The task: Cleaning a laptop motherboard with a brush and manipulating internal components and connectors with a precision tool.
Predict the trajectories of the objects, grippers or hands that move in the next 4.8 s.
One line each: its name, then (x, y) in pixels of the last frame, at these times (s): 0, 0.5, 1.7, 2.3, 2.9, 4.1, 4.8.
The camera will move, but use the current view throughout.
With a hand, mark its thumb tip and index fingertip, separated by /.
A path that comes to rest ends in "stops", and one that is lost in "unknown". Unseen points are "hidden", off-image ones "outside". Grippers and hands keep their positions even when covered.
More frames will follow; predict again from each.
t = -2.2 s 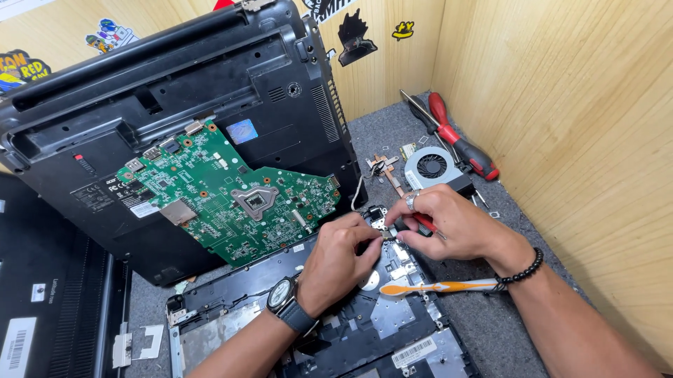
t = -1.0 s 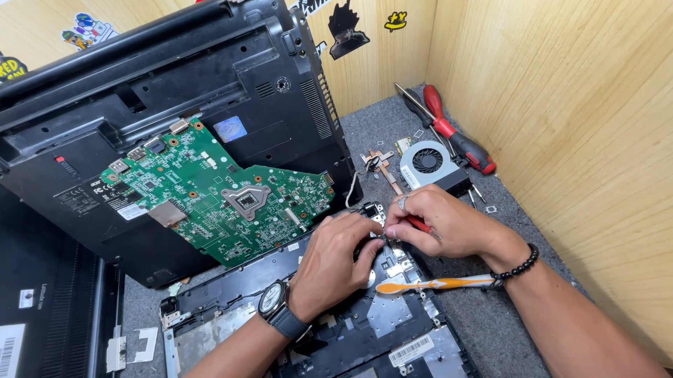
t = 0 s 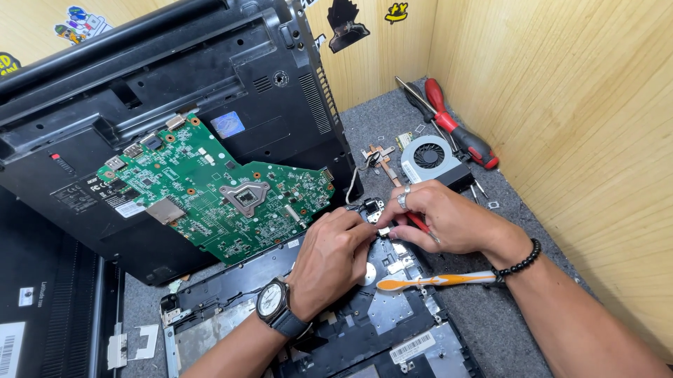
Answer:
small red precision screwdriver: (417, 222) (420, 217) (432, 221) (425, 259) (402, 242) hidden hidden
right hand: (386, 229)/(385, 232) (390, 215)/(391, 224) (414, 229)/(417, 228) (416, 258)/(419, 241) (407, 249)/(411, 246) (404, 238)/(420, 257) (407, 226)/(419, 248)

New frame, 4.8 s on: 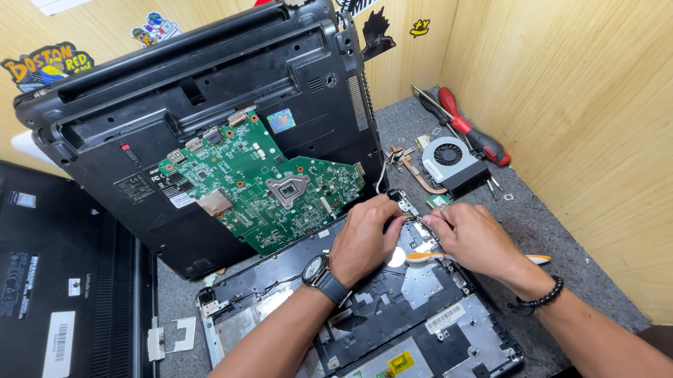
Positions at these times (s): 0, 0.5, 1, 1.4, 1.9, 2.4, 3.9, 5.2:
small red precision screwdriver: hidden hidden (442, 187) (437, 202) (437, 205) (437, 205) (437, 204) (449, 192)
left hand: (401, 219)/(400, 221) (402, 221)/(402, 219) (402, 220)/(404, 221) (400, 222)/(408, 219) (401, 220)/(407, 215) (399, 218)/(407, 213) (405, 214)/(409, 211) (260, 249)/(272, 242)
right hand: (433, 217)/(444, 237) (438, 226)/(453, 246) (432, 187)/(441, 202) (425, 203)/(427, 209) (424, 208)/(417, 209) (424, 210)/(416, 210) (423, 212)/(416, 211) (458, 190)/(436, 191)

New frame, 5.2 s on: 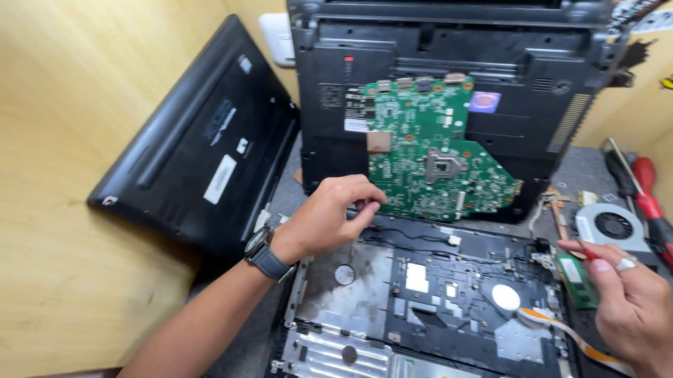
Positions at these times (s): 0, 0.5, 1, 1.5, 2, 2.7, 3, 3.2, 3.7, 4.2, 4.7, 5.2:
small red precision screwdriver: (585, 253) (322, 257) (278, 297) (275, 309) (273, 314) (268, 324) (264, 329) (264, 322) (270, 327) (265, 335) (254, 332) (263, 325)
left hand: (375, 204)/(388, 204) (321, 195)/(333, 195) (327, 203)/(336, 202) stops
right hand: (598, 256)/(567, 244) (317, 263)/(310, 263) (282, 298)/(268, 298) (280, 307)/(262, 308) (278, 311)/(261, 315) (275, 324)/(248, 324) (260, 333)/(246, 332) (259, 327)/(245, 320) (279, 322)/(246, 329) (258, 340)/(241, 334) (253, 342)/(235, 319) (268, 326)/(252, 322)

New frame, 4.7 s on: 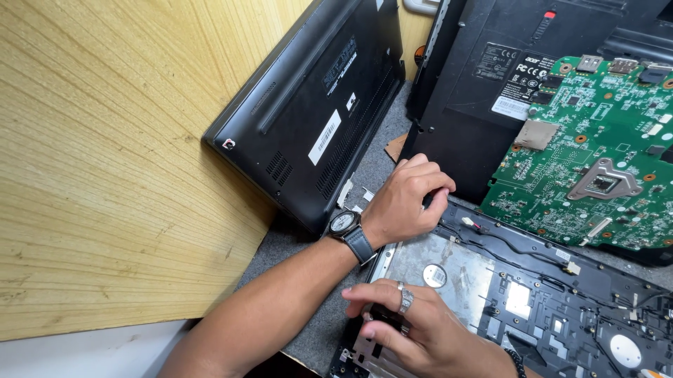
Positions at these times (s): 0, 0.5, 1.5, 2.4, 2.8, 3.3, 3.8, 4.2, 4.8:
small red precision screwdriver: (367, 316) (366, 307) (372, 316) (374, 315) (375, 314) (378, 318) (381, 294) (380, 295) (379, 302)
left hand: (443, 192)/(452, 193) (444, 191)/(452, 193) (446, 192)/(454, 195) (388, 307)/(415, 317) (394, 313)/(400, 318) (380, 313)/(389, 310) (388, 312)/(389, 300) (385, 312)/(385, 302) (379, 314)/(385, 304)
right hand: (366, 328)/(345, 294) (372, 310)/(354, 300) (365, 317)/(363, 313) (383, 304)/(364, 308) (378, 321)/(357, 295) (384, 303)/(361, 309) (386, 300)/(365, 297) (381, 302)/(365, 308) (380, 309)/(359, 293)

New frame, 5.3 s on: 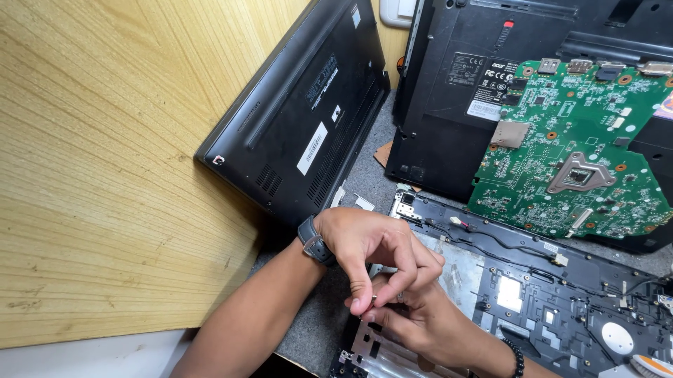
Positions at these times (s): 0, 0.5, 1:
left hand: (354, 311)/(374, 303) (362, 311)/(379, 304) (388, 295)/(396, 300)
right hand: (367, 312)/(350, 304) (367, 309)/(349, 292) (377, 297)/(354, 279)

